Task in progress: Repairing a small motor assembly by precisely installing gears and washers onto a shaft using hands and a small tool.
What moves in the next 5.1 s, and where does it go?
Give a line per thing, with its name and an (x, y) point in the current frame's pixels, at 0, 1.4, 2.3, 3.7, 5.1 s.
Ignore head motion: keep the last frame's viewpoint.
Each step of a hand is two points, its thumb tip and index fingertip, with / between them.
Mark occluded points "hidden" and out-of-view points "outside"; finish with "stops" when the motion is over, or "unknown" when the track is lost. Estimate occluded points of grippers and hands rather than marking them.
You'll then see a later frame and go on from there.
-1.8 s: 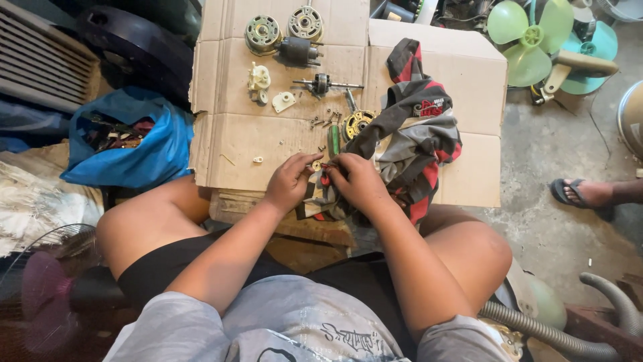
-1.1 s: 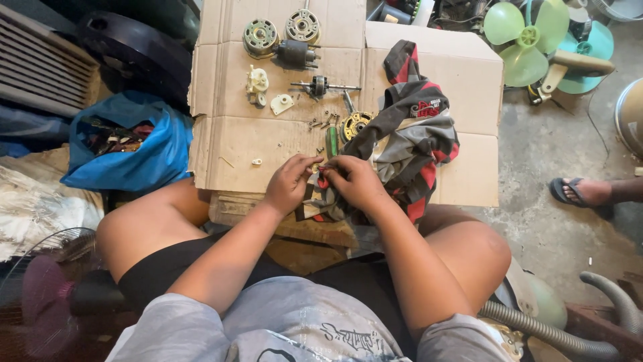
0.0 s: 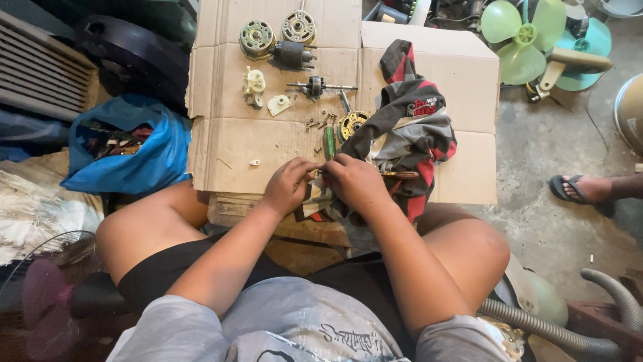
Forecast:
left hand: (316, 174)/(322, 167) (302, 161)/(318, 156) (302, 162)/(315, 155) (310, 168)/(313, 158) (311, 170)/(314, 162)
right hand: (332, 176)/(332, 171) (328, 172)/(329, 164) (315, 185)/(317, 180) (329, 174)/(330, 168) (331, 174)/(331, 166)

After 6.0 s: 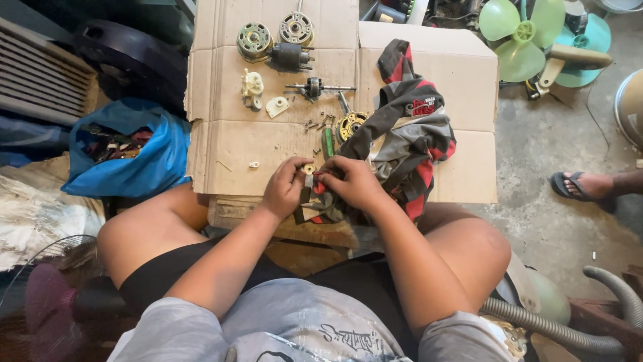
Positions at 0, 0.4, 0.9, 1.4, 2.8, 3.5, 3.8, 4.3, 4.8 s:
left hand: (304, 169)/(313, 161) (304, 167)/(314, 160) (311, 171)/(316, 163) (312, 169)/(313, 159) stops
right hand: (324, 181)/(325, 174) (325, 175)/(328, 167) (323, 180)/(326, 172) (327, 169)/(333, 167) (323, 172)/(328, 167) (323, 166)/(324, 161) (325, 169)/(327, 160) (322, 174)/(325, 165) (320, 175)/(323, 167)

